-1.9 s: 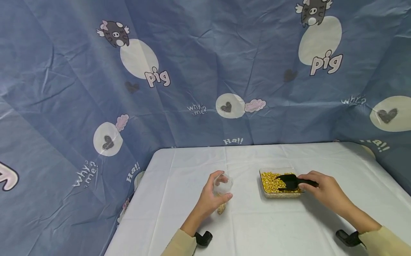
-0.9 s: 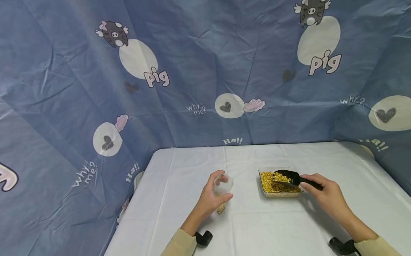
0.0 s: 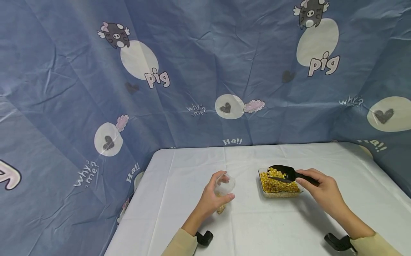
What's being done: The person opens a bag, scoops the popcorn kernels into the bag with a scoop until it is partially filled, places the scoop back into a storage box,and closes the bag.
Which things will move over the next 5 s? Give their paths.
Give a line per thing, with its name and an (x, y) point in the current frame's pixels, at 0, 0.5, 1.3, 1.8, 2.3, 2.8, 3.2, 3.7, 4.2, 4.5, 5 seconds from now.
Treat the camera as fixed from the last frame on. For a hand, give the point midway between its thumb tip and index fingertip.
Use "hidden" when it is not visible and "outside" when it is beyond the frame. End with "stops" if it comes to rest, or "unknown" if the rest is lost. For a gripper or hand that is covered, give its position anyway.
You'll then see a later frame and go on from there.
black plastic scoop: (288, 174) (280, 173) (267, 173) (258, 173) (252, 175) (246, 178) (240, 180) (235, 182) (237, 178) (240, 176) (251, 172)
right hand: (292, 176) (283, 174) (270, 174) (261, 174) (254, 175) (248, 177) (242, 178) (236, 180) (240, 177) (244, 175) (255, 172)

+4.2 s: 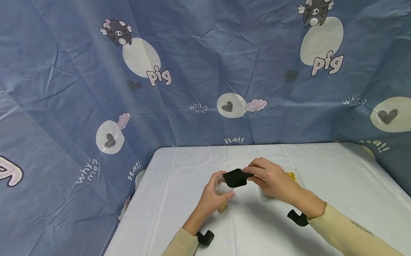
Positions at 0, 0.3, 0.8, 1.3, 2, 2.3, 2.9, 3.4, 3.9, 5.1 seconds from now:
black plastic scoop: (239, 177) (242, 175) (253, 172) (264, 173) (281, 177) (285, 180) (285, 182) (292, 181) (296, 180) (284, 181)
right hand: (242, 177) (246, 174) (257, 172) (268, 174) (284, 178) (287, 180) (288, 183) (295, 182) (296, 178) (282, 181)

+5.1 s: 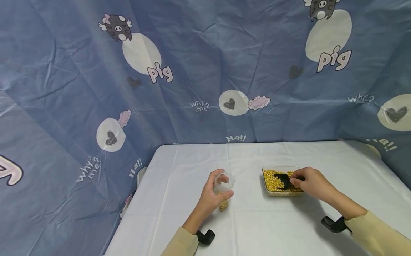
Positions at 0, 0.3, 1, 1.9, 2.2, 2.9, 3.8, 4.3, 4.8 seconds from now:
black plastic scoop: (286, 180) (289, 180) (294, 179) (299, 178) (300, 178) (295, 173) (282, 167) (273, 165) (263, 165)
right hand: (285, 181) (289, 181) (298, 180) (303, 181) (304, 180) (299, 175) (287, 168) (278, 167) (267, 167)

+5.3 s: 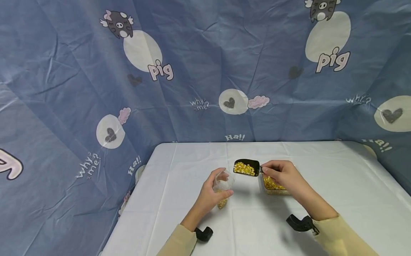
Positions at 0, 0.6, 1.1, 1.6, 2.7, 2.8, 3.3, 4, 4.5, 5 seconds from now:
black plastic scoop: (252, 168) (244, 173) (242, 175) (239, 175) (232, 174) (230, 174) (229, 174) (237, 171) (250, 164) (265, 166)
right hand: (257, 169) (249, 174) (246, 175) (243, 173) (233, 171) (231, 171) (231, 172) (239, 168) (253, 162) (268, 164)

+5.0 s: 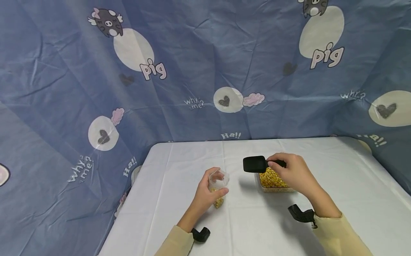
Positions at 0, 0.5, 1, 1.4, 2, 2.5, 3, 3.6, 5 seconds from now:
black plastic scoop: (260, 164) (270, 166) (284, 168) (290, 171) (285, 174) (280, 174) (278, 175) (282, 176) (288, 171)
right hand: (263, 163) (273, 164) (285, 166) (291, 169) (284, 172) (279, 173) (280, 178) (284, 178) (293, 175)

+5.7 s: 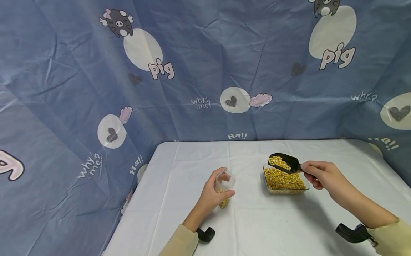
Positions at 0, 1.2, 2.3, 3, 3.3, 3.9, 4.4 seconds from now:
black plastic scoop: (290, 164) (254, 170) (237, 176) (233, 177) (233, 177) (240, 175) (254, 169)
right hand: (296, 169) (261, 172) (239, 174) (238, 178) (238, 178) (243, 173) (258, 170)

